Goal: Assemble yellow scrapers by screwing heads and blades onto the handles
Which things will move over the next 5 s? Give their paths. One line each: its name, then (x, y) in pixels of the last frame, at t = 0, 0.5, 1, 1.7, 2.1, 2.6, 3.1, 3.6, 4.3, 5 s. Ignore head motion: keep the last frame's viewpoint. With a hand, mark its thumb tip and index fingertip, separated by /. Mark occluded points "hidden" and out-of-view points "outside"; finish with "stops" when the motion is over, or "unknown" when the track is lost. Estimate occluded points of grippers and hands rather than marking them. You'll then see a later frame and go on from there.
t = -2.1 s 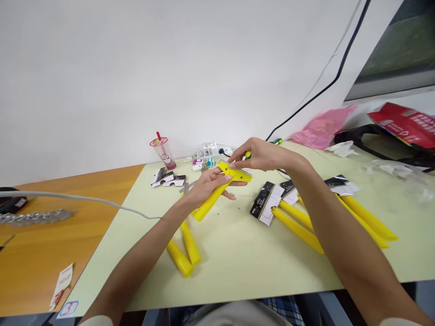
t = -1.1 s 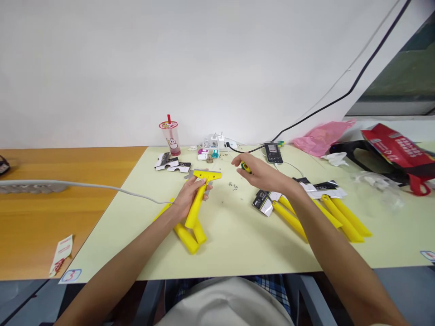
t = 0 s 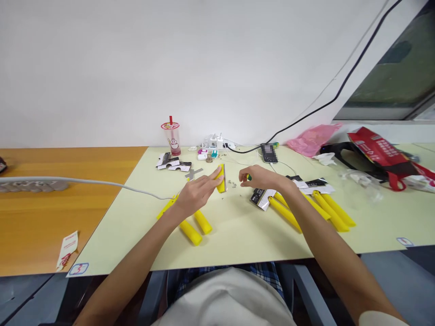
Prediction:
yellow scraper with blade: (214, 181) (213, 189) (213, 188) (213, 186) (215, 188) (216, 192) (218, 193) (216, 189) (214, 187) (212, 184)
green and yellow screwdriver: (249, 177) (230, 189) (232, 184) (235, 177) (239, 170) (232, 173) (233, 171) (237, 179) (241, 188) (242, 193)
left hand: (218, 189)/(223, 182) (209, 194)/(220, 195) (211, 194)/(219, 193) (208, 190)/(220, 188) (209, 191)/(219, 187) (209, 193)/(222, 189) (212, 196)/(223, 193) (208, 193)/(227, 188) (208, 192)/(225, 188) (210, 190)/(221, 185)
right hand: (242, 185)/(242, 184) (227, 199)/(225, 198) (225, 199)/(222, 197) (229, 178)/(228, 181) (224, 170)/(223, 173) (218, 182)/(220, 180) (218, 185)/(221, 182) (244, 195)/(243, 191) (238, 191)/(236, 193) (222, 193)/(219, 192)

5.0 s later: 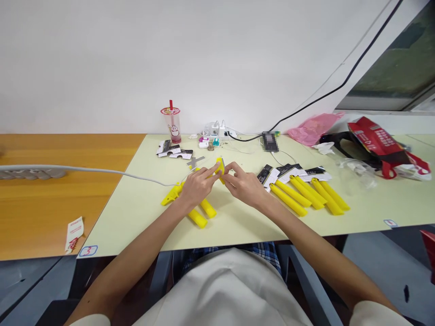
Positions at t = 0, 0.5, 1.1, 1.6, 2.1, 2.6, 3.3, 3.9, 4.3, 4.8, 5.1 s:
yellow scraper with blade: (215, 171) (216, 173) (218, 171) (205, 173) (210, 179) (217, 187) (217, 186) (216, 186) (220, 189) stops
green and yellow screwdriver: (245, 179) (247, 184) (278, 180) (291, 149) (258, 162) (252, 181) (250, 182) (252, 180) (257, 179) stops
left hand: (214, 176)/(224, 172) (214, 175)/(221, 173) (215, 176)/(223, 177) (213, 161)/(202, 159) (217, 164)/(208, 164) (227, 174)/(217, 171) (227, 174)/(216, 170) (225, 172)/(214, 170) (229, 179)/(219, 173) stops
right hand: (225, 179)/(222, 179) (233, 178)/(227, 176) (261, 172)/(257, 173) (286, 143)/(291, 126) (257, 150)/(258, 152) (240, 168)/(237, 169) (237, 170)/(238, 172) (245, 161)/(244, 164) (245, 165)/(245, 168) (241, 174)/(245, 176) (242, 175)/(246, 176)

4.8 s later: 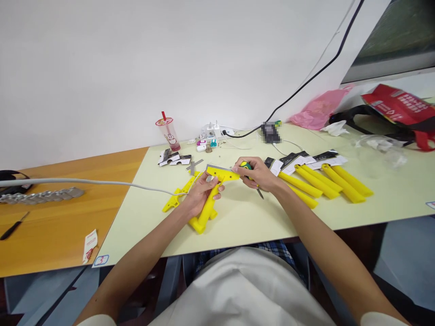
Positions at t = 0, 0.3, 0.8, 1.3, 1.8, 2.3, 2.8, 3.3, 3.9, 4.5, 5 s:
yellow scraper with blade: (213, 192) (213, 192) (214, 191) (208, 186) (202, 181) (204, 183) (197, 177) (199, 178) (203, 183) (209, 189) (205, 186)
green and yellow screwdriver: (250, 174) (251, 173) (251, 174) (255, 165) (254, 151) (249, 156) (252, 154) (249, 157) (253, 153) (256, 152) (247, 159)
left hand: (221, 180)/(212, 175) (221, 180)/(213, 175) (221, 180)/(213, 175) (212, 172)/(206, 170) (205, 165)/(197, 167) (208, 167)/(200, 169) (198, 161)/(191, 163) (201, 163)/(194, 165) (208, 168)/(201, 169) (214, 173)/(207, 175) (210, 171)/(203, 172)
right hand: (232, 171)/(238, 173) (233, 172)/(239, 173) (233, 173)/(235, 171) (250, 150)/(250, 147) (252, 141)/(259, 139) (245, 152)/(252, 147) (249, 148)/(257, 145) (244, 152)/(253, 148) (254, 144)/(263, 144) (255, 143)/(264, 141) (244, 152)/(252, 147)

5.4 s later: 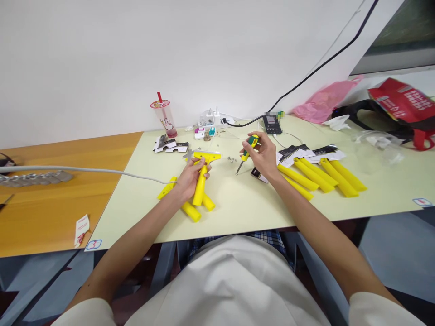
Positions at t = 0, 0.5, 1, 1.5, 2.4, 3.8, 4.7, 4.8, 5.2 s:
yellow scraper with blade: (203, 175) (201, 174) (192, 164) (227, 186) stops
green and yellow screwdriver: (248, 151) (250, 149) (259, 140) (259, 140) (251, 146) (252, 146) (248, 150) stops
left hand: (208, 159)/(201, 161) (205, 156)/(198, 158) (193, 149)/(188, 151) (234, 170)/(226, 170) (237, 171)/(228, 171) (236, 172)/(229, 170) (235, 167)/(230, 170) stops
right hand: (243, 142)/(248, 137) (246, 140)/(252, 135) (263, 128)/(264, 131) (266, 127)/(265, 131) (255, 133)/(256, 135) (254, 134)/(257, 134) (247, 137)/(250, 139) stops

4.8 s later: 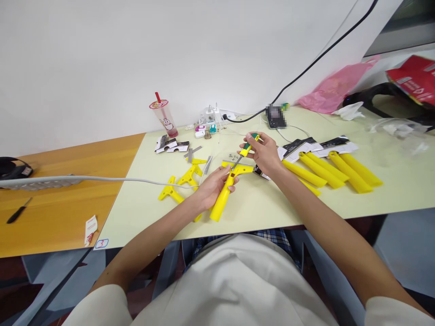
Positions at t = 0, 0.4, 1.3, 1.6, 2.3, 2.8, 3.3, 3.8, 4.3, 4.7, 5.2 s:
green and yellow screwdriver: (248, 147) (249, 146) (248, 147) (247, 147) (249, 146) (249, 145) (252, 142) (254, 141) (257, 141) (256, 141) (259, 139)
left hand: (234, 165)/(230, 169) (234, 166)/(230, 169) (236, 168)/(231, 170) (236, 168)/(232, 170) (236, 166)/(230, 170) (239, 168)/(231, 172) (238, 168)/(231, 172) (239, 167)/(231, 173) (240, 168)/(232, 172) (240, 168)/(232, 172) (242, 171)/(231, 174)
right hand: (246, 133)/(249, 136) (246, 133)/(249, 134) (246, 134)/(248, 134) (246, 134)/(248, 134) (249, 130)/(253, 135) (248, 130)/(251, 136) (254, 128)/(257, 130) (256, 127)/(259, 129) (258, 125)/(261, 124) (256, 126)/(259, 124) (257, 126)/(264, 119)

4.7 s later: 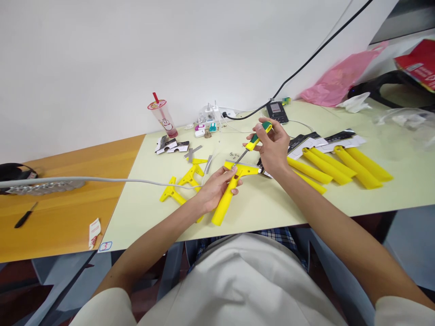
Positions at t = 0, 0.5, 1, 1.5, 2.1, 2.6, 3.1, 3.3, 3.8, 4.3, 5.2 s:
yellow scraper with blade: (230, 188) (230, 190) (230, 190) (230, 190) (219, 182) (205, 178) stops
green and yellow screwdriver: (256, 139) (260, 136) (264, 139) (255, 145) (219, 135) (213, 140) (219, 142) stops
left hand: (241, 168)/(233, 172) (243, 170)/(232, 173) (243, 170)/(232, 173) (242, 171)/(231, 172) (229, 162)/(218, 164) (211, 164)/(204, 161) (213, 165)/(206, 162) stops
right hand: (257, 123)/(260, 121) (257, 123)/(264, 115) (258, 139)/(269, 117) (245, 153)/(258, 124) (217, 146)/(212, 100) (210, 148)/(211, 122) (219, 148)/(222, 123) (218, 151)/(221, 126) (219, 151)/(225, 121) stops

